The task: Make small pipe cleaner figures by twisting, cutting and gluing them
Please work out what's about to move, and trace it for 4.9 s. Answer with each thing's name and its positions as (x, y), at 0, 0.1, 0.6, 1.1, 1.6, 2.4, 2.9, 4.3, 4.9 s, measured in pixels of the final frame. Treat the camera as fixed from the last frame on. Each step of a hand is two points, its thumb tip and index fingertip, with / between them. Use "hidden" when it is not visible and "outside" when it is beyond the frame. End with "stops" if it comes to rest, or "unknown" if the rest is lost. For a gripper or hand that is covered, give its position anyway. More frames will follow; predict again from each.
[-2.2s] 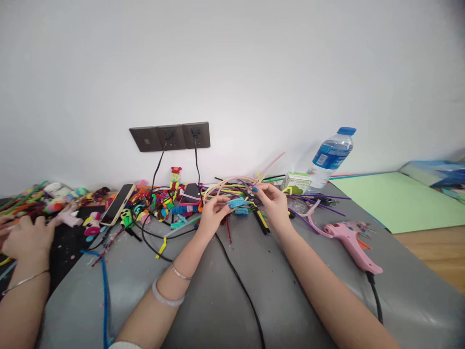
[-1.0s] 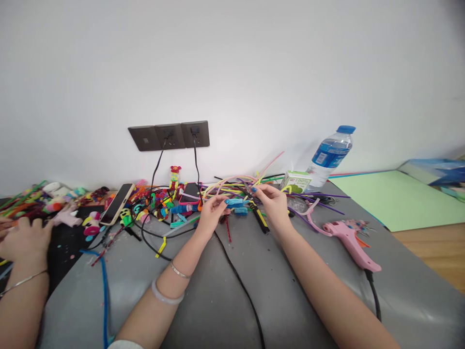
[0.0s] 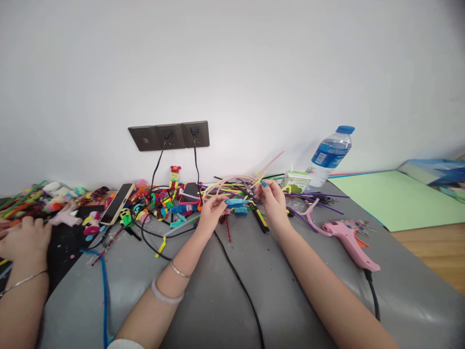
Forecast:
right hand: (262, 182)/(261, 189) (262, 182)/(261, 187) (260, 182)/(257, 190) (250, 189)/(249, 192) (237, 201)/(232, 194) (239, 201)/(237, 198) stops

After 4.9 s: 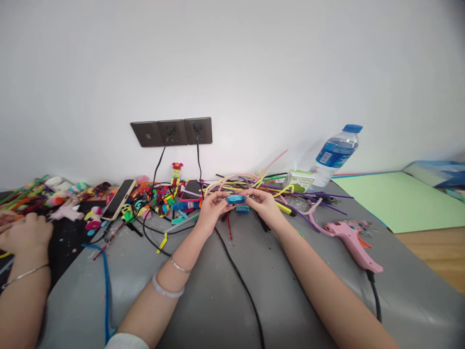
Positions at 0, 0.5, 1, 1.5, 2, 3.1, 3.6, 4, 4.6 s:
right hand: (242, 198)/(238, 196) (241, 199)/(239, 198) (248, 190)/(242, 198) (254, 186)/(250, 193) (255, 185)/(255, 192) (239, 201)/(236, 193) (238, 200)/(237, 198) stops

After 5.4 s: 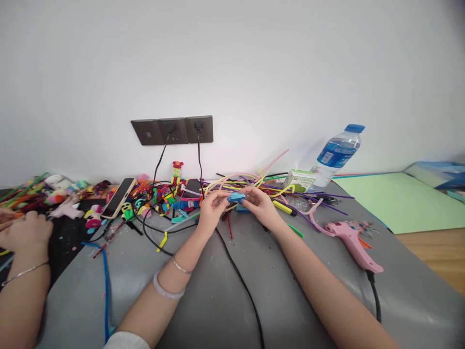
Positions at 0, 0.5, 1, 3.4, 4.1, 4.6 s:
pink hot glue gun: (351, 238) (351, 238) (351, 238) hidden (269, 213) (267, 214)
left hand: (230, 198)/(230, 196) (233, 201)/(229, 195) (235, 203)/(231, 197) (234, 203)/(230, 195) (235, 206)/(233, 197) (235, 207)/(235, 198)

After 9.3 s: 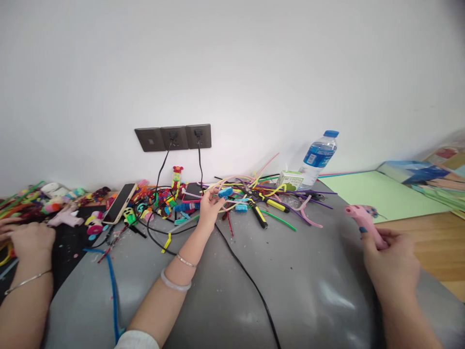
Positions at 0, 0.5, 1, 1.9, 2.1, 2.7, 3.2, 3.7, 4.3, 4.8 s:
folded blue pipe cleaner piece: (226, 193) (226, 191) (226, 192) (237, 199) (236, 197) (234, 198) (234, 199) (233, 196) stops
pink hot glue gun: (364, 220) (343, 221) stops
left hand: (227, 198)/(219, 193) (226, 197)/(219, 191) (225, 196)/(219, 190) (234, 201)/(233, 196) (232, 199)/(232, 193) (230, 198)/(230, 191) (230, 200)/(231, 194) (229, 197)/(228, 190) stops
right hand: (361, 233)/(380, 237) (326, 210)/(327, 208) (248, 198)/(242, 200) (244, 189)/(245, 190) (242, 189)/(241, 194) (239, 189)/(239, 187) (237, 191)/(238, 188) (239, 189)/(238, 189) (239, 189)/(239, 189) (242, 184)/(242, 189)

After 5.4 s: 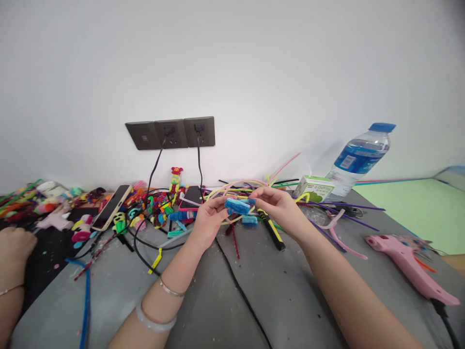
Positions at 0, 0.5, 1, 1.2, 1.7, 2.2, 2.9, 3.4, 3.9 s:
right hand: (248, 199)/(250, 202) (247, 199)/(249, 202) (248, 200)/(251, 205) (256, 193)/(258, 198) (253, 202)/(251, 208) stops

